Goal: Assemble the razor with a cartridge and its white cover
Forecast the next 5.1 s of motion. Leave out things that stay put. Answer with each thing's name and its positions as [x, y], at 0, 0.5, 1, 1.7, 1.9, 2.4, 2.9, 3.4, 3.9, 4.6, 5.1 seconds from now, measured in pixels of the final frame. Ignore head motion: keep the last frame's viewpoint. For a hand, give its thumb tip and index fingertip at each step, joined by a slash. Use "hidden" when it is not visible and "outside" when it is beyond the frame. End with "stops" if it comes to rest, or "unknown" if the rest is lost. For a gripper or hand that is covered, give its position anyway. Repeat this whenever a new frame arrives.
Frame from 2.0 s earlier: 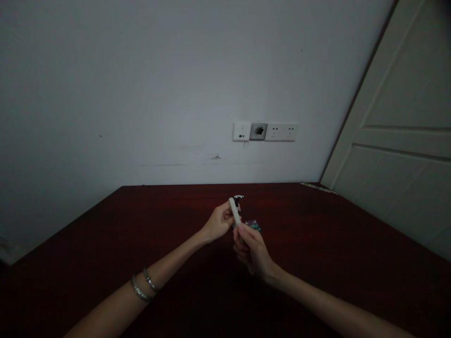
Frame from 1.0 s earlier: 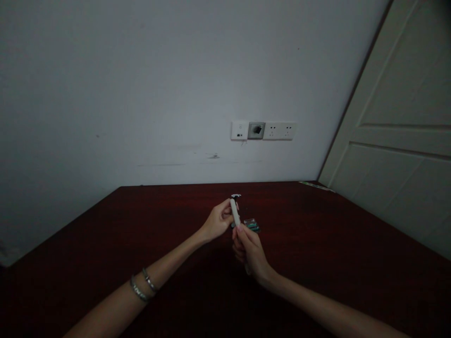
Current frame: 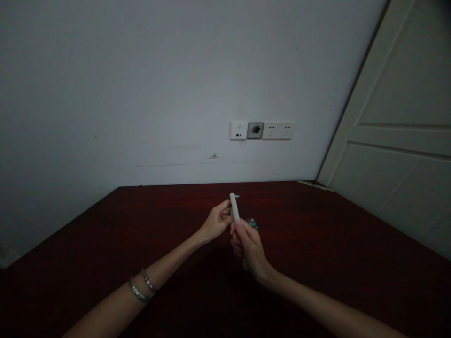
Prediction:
white toothbrush with dark bristles: [239, 228] [234, 233] [251, 218] [251, 215] [248, 222] [249, 218] [247, 224] [247, 223] [247, 218] [247, 218] [246, 224]
right hand: [236, 223]/[233, 235] [233, 229]/[228, 238] [249, 207]/[244, 211] [247, 209]/[244, 220] [244, 212]/[242, 224] [245, 211]/[242, 222] [244, 214]/[242, 225] [243, 213]/[241, 225] [244, 213]/[241, 223] [244, 212]/[240, 221] [242, 216]/[238, 226]

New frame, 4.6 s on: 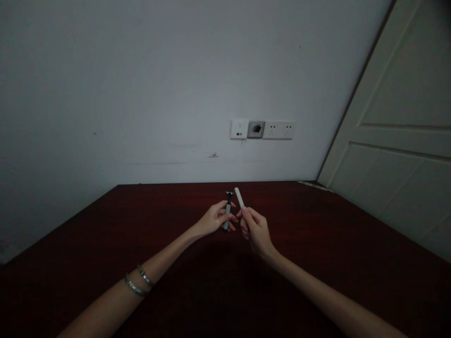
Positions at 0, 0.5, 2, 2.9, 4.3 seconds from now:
grey and black razor handle: [228, 211] [228, 211] [224, 201] [225, 210] [223, 209]
white toothbrush with dark bristles: [246, 217] [245, 223] [240, 221] [248, 192] [246, 192]
left hand: [236, 215]/[235, 208] [236, 215]/[235, 207] [231, 206]/[228, 198] [231, 210]/[231, 210] [230, 209]/[229, 209]
right hand: [244, 211]/[239, 220] [241, 215]/[236, 225] [238, 215]/[232, 220] [241, 190]/[240, 195] [239, 190]/[238, 194]

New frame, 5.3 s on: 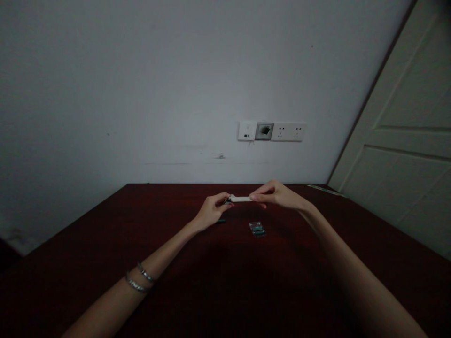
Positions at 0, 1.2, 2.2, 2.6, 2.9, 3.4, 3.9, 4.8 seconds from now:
grey and black razor handle: [225, 202] [225, 199] [218, 194] [219, 194] [222, 197] [223, 199] [225, 197] [229, 202]
white toothbrush with dark bristles: [257, 198] [257, 192] [257, 219] [252, 243] stops
left hand: [233, 206]/[234, 203] [230, 204]/[232, 201] [225, 196]/[222, 190] [227, 198]/[224, 191] [229, 201]/[226, 194] [229, 203]/[227, 196] [231, 200]/[229, 193] [235, 206]/[234, 199]
right hand: [252, 199]/[263, 209] [251, 192]/[256, 203] [254, 219]/[249, 218] [249, 246]/[244, 244] [248, 248]/[242, 245] [249, 250]/[239, 245] [259, 220]/[255, 221] [258, 227]/[256, 230]

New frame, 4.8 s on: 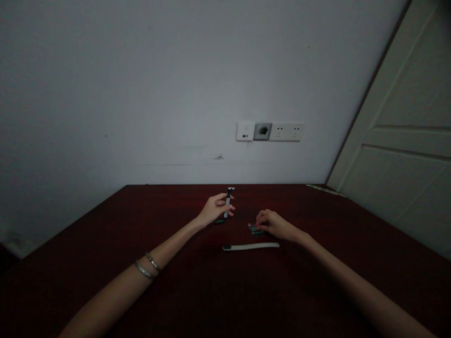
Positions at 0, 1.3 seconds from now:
green razor cartridge: [256, 229] [243, 212]
left hand: [234, 206]/[232, 199] [243, 211]/[242, 202]
right hand: [257, 228]/[255, 230] [247, 211]/[245, 214]

